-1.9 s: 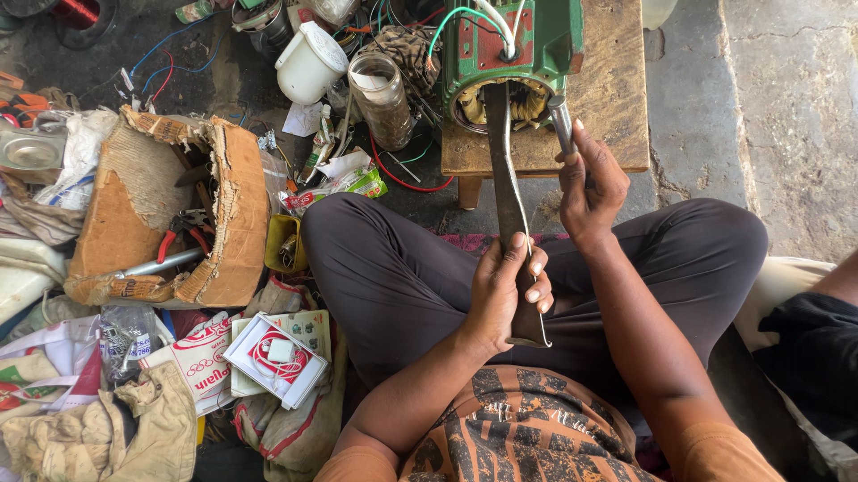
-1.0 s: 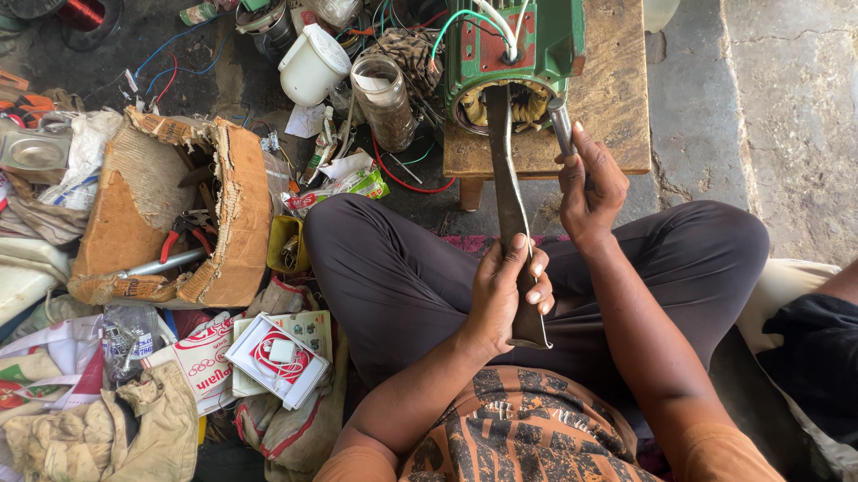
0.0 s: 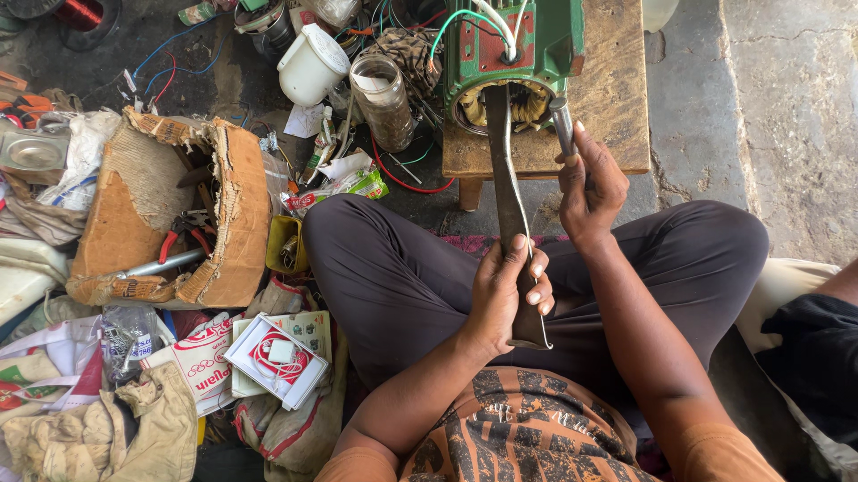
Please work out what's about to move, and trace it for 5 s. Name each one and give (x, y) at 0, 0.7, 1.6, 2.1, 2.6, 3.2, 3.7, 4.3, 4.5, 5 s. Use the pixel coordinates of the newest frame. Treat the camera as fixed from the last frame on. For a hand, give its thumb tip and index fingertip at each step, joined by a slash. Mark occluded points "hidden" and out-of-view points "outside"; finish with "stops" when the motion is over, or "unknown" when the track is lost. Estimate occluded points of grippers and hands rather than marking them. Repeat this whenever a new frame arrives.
short shiny metal rod: (566, 138) (566, 138) (566, 138) (567, 138) (571, 137) (543, 149) (545, 146) stops
right hand: (572, 154)/(578, 124) (572, 152)/(579, 124) (572, 153)/(577, 124) (571, 154)/(579, 125) (567, 156)/(562, 136) (549, 160)/(550, 132) stops

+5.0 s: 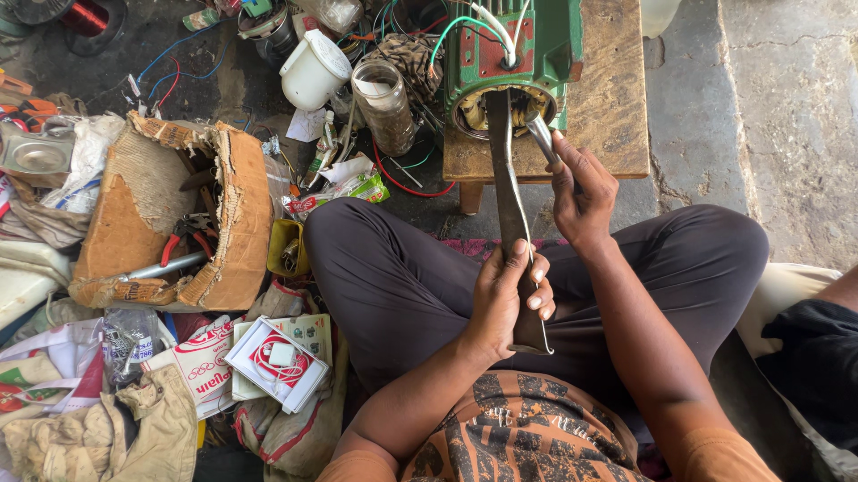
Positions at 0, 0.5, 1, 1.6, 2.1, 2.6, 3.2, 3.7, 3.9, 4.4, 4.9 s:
short shiny metal rod: (548, 147) (549, 145) (553, 144) (559, 143) (567, 141) (568, 142) (568, 141) (530, 152) (526, 159) (528, 157) (538, 154)
right hand: (553, 161)/(556, 132) (555, 159)/(559, 131) (559, 159)/(563, 131) (566, 157)/(571, 128) (576, 157)/(581, 128) (576, 156)/(581, 127) (576, 156)/(581, 128) (552, 170)/(539, 145) (543, 173)/(536, 145) (540, 175)/(536, 146) (550, 171)/(545, 142)

